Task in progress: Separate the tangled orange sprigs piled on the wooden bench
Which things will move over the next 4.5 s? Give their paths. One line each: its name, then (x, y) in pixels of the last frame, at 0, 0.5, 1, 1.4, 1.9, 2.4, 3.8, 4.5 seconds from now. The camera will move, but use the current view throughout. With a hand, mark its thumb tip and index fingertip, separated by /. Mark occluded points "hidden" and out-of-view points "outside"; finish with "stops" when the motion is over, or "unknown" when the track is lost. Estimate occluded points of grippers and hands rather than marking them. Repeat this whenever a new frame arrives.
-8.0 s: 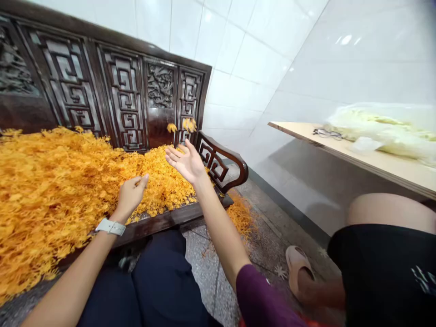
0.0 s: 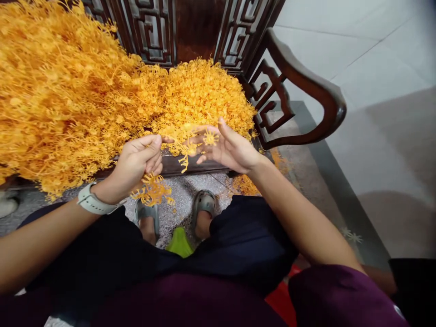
orange branching sprig: (162, 165) (171, 162) (168, 155) (177, 156) (180, 151) (167, 163) (163, 162) (159, 162)
left hand: (167, 138)/(162, 152) (174, 146)/(175, 153) (166, 137)/(169, 143) (178, 146)/(180, 155) (174, 147)/(172, 160) (166, 153)/(164, 165) (165, 157)/(161, 174) (163, 148)/(163, 159)
right hand: (209, 118)/(193, 131) (207, 115)/(205, 126) (212, 104)/(191, 129) (208, 106)/(203, 132) (222, 89)/(221, 119) (277, 79)/(272, 107) (191, 136)/(197, 140) (227, 113)/(227, 102)

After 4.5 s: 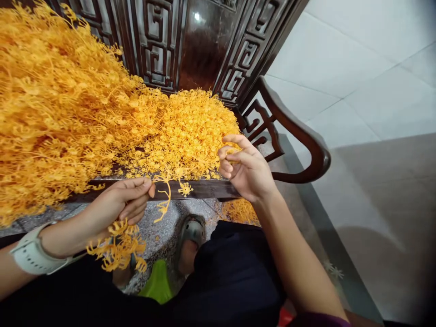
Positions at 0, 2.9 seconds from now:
left hand: (154, 184)/(152, 197) (143, 121)/(141, 123)
right hand: (228, 156)/(228, 145) (311, 92)/(238, 124)

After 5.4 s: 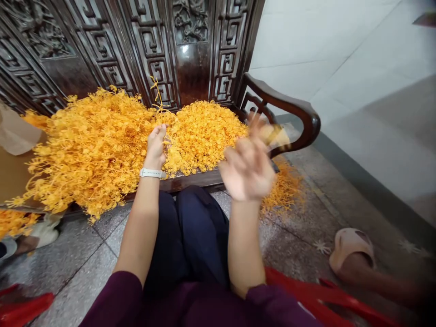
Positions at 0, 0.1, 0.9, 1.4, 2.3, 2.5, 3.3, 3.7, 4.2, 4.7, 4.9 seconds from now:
orange branching sprig: (161, 114) (156, 113) (196, 147) (192, 146) (189, 150) (191, 156) (184, 153) (173, 153) (196, 155) (196, 163) (193, 163)
left hand: (166, 122)/(167, 130) (165, 122)/(167, 130) (200, 134)/(195, 136) (186, 123)/(184, 128) (188, 129)/(189, 132) (192, 130)/(192, 133) (189, 127)/(184, 133) (170, 120)/(170, 128) (200, 133)/(197, 136) (200, 127)/(199, 133) (193, 124)/(193, 130)
right hand: (257, 153)/(254, 143) (241, 148)/(238, 140) (215, 150)/(214, 158) (203, 166)/(200, 177) (210, 154)/(211, 151) (200, 155)/(203, 155) (185, 172)/(190, 170) (201, 177)/(186, 165) (199, 159)/(201, 153) (199, 159)/(198, 163) (195, 160)/(193, 162)

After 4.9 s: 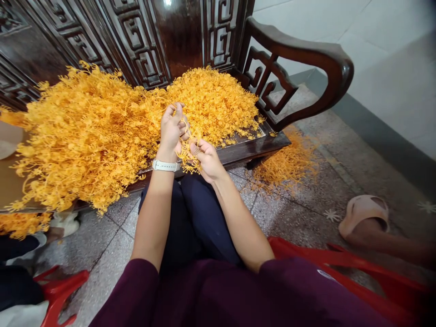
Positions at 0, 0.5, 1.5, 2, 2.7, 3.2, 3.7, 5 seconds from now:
orange branching sprig: (188, 145) (183, 142) (172, 139) (147, 129) hidden hidden hidden hidden
small orange floret cluster: hidden hidden hidden (174, 212) (187, 118) hidden hidden hidden
left hand: (183, 96)/(184, 105) (177, 92)/(179, 102) (137, 95)/(153, 108) (119, 115)/(125, 118) (141, 116)/(145, 121) (151, 117)/(153, 121) (152, 106)/(157, 116) (119, 112)/(129, 118)
right hand: (189, 142)/(188, 145) (187, 144)/(186, 148) (184, 149)/(190, 155) (169, 214)/(165, 219) (177, 93)/(174, 99) unknown

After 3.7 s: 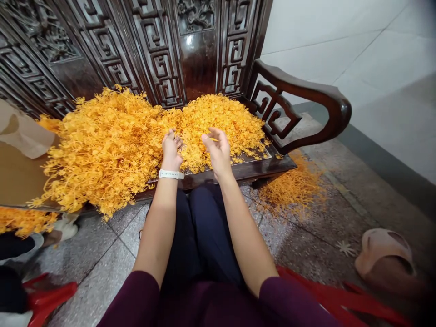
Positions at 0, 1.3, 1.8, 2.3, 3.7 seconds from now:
orange branching sprig: hidden (149, 137) (164, 138) (178, 140) (187, 157)
left hand: (170, 123)/(174, 131) (142, 126)/(149, 131) unknown
right hand: (201, 135)/(206, 130) (254, 158)/(247, 169) (211, 146)/(213, 151) (217, 188)/(213, 184) (230, 144)/(215, 149)

